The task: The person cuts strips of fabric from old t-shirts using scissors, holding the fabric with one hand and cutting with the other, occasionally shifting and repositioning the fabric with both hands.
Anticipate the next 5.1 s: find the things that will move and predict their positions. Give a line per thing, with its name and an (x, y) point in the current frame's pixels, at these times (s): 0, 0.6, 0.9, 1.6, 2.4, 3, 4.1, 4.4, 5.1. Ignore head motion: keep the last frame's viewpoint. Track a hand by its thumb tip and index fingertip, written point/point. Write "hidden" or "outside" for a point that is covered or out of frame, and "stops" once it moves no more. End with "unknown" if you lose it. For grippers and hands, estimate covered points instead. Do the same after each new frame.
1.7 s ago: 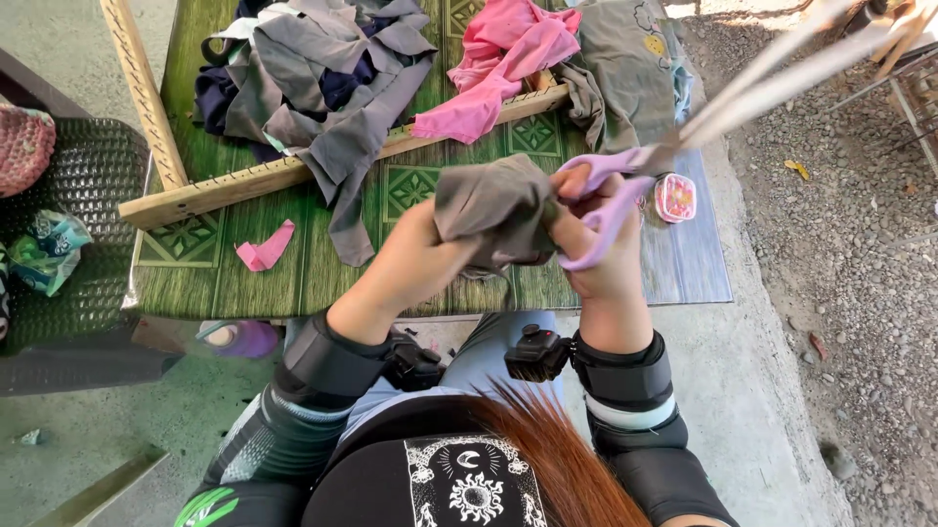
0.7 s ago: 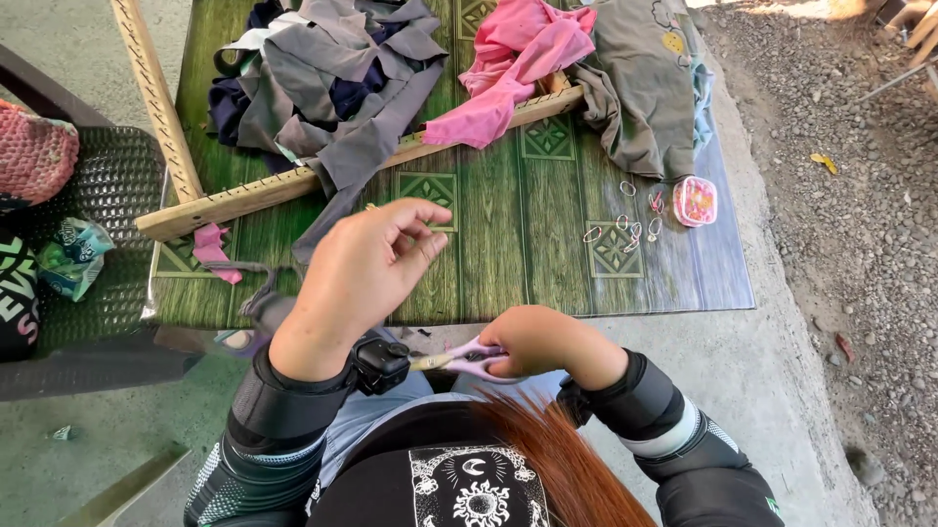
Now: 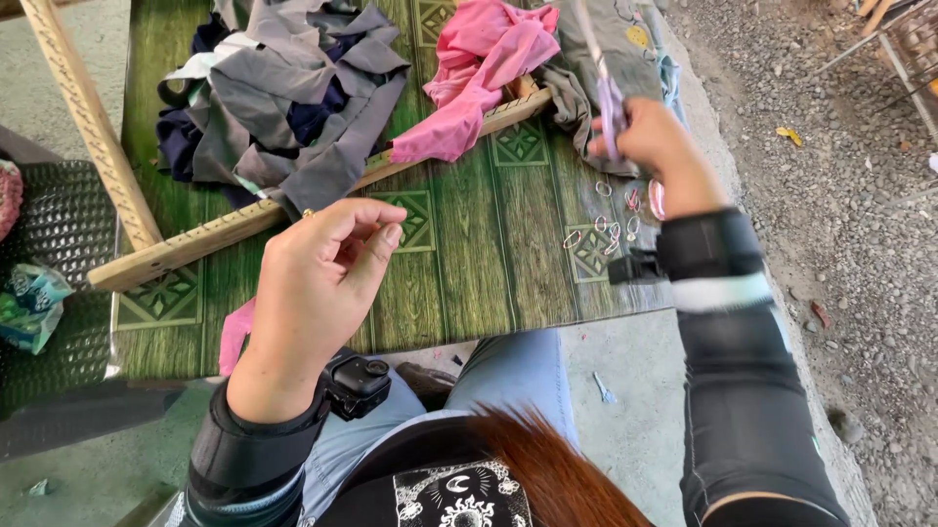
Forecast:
lilac-handled scissors: (604, 76) (658, 26) (688, 21) outside (829, 18) (851, 36) (406, 56) (480, 75) (674, 123)
olive t-shirt with yellow print: (604, 73) (601, 45) (591, 49) (511, 82) (422, 117) (473, 183) (333, 184) (376, 35) (558, 126)
left hand: (396, 228)/(394, 213) (363, 176)/(362, 164) (407, 193)/(407, 174) (287, 182)/(290, 172) (196, 150)/(188, 138) (234, 139)/(168, 59) (234, 156)/(239, 71) (226, 43)/(244, 57) (516, 175)/(531, 130)
right hand: (591, 148)/(602, 130) (627, 72)/(637, 63) unknown

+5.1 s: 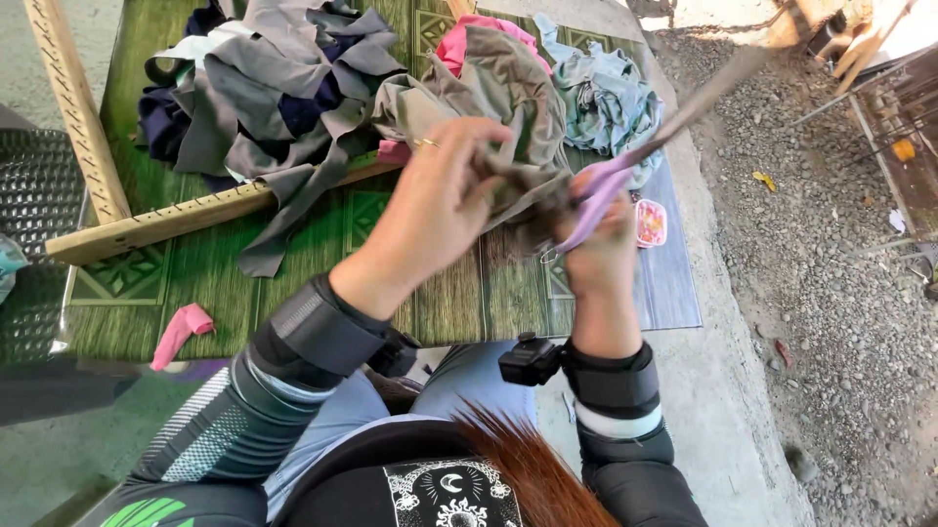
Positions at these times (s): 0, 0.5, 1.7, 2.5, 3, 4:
lilac-handled scissors: (645, 149) hidden (520, 87) (537, 210) (500, 340) (469, 330)
olive t-shirt with yellow print: (491, 132) (611, 67) (410, 107) (429, 137) (422, 138) (411, 138)
left hand: (490, 187)/(506, 144) (472, 78)/(462, 48) (377, 203)/(369, 185) (416, 267)/(419, 220) (428, 265)/(426, 245) (431, 276)/(428, 235)
right hand: (542, 202)/(571, 190) outside/(837, 1) (512, 138)/(494, 157) (494, 255)/(506, 248) (533, 388)/(509, 389) (486, 366)/(475, 385)

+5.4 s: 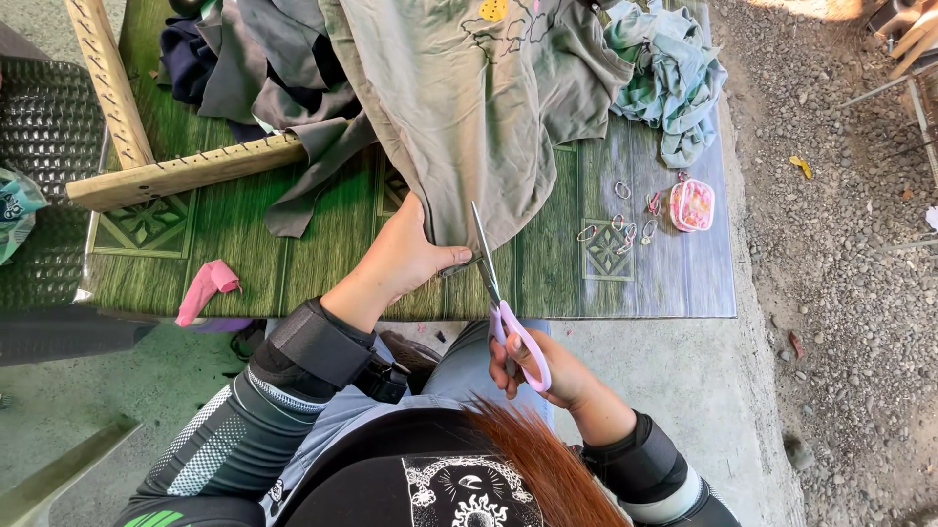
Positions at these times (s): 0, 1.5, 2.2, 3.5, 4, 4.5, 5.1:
lilac-handled scissors: (497, 302) (601, 251) (498, 179) (550, 312) (537, 290) (521, 278) (518, 278)
olive t-shirt with yellow print: (462, 95) (474, 103) (464, 75) (481, 68) (476, 76) (465, 79) (465, 86)
left hand: (469, 255)/(448, 178) (445, 209)/(459, 206) (449, 213)/(461, 231) (492, 175)/(515, 157) (479, 185)/(518, 187) (467, 193)/(509, 197) (460, 195)/(491, 185)
right hand: (517, 339)/(500, 359) (598, 320)/(581, 310) (456, 228)/(475, 216) (569, 374)/(540, 359) (561, 343)/(526, 342) (519, 321)/(523, 337) (548, 326)/(520, 341)

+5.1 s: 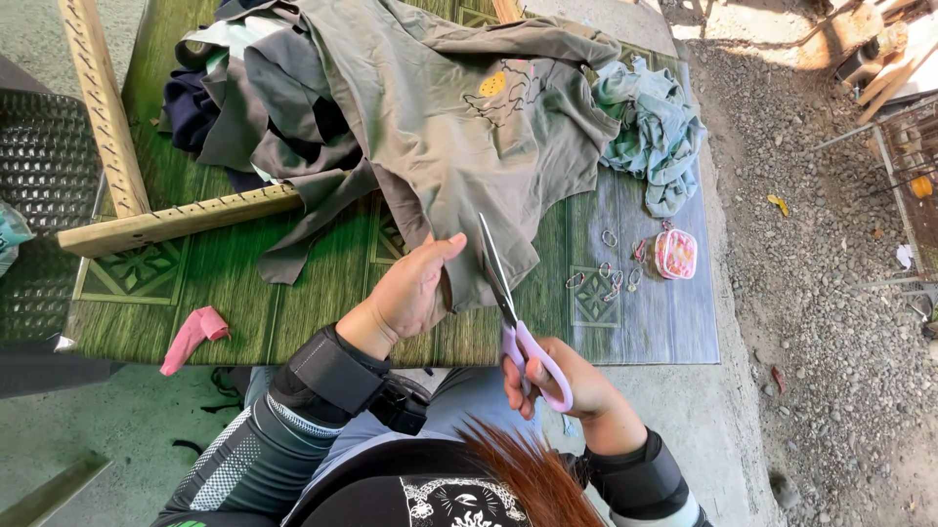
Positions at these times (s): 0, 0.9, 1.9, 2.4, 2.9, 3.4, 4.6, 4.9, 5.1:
lilac-handled scissors: (510, 316) (504, 281) (535, 330) (533, 354) (520, 325) (512, 325) (526, 331) (528, 343) (525, 348)
olive t-shirt with yellow print: (462, 132) (460, 121) (475, 104) (479, 127) (465, 134) (461, 126) (473, 143) (482, 152) (480, 154)
left hand: (456, 236)/(484, 224) (475, 256)/(495, 231) (488, 193)/(519, 189) (485, 272)/(503, 215) (481, 302)/(505, 243) (460, 228)/(478, 212) (463, 215)/(496, 216) (470, 233)/(494, 234) (485, 266)/(507, 247)
right hand: (540, 366)/(512, 378) (538, 330)/(502, 349) (557, 391)/(530, 377) (567, 418)/(535, 410) (549, 391)/(520, 381) (518, 378)/(523, 385) (551, 399)/(521, 388) (548, 409)/(530, 400) (531, 399)/(528, 406)

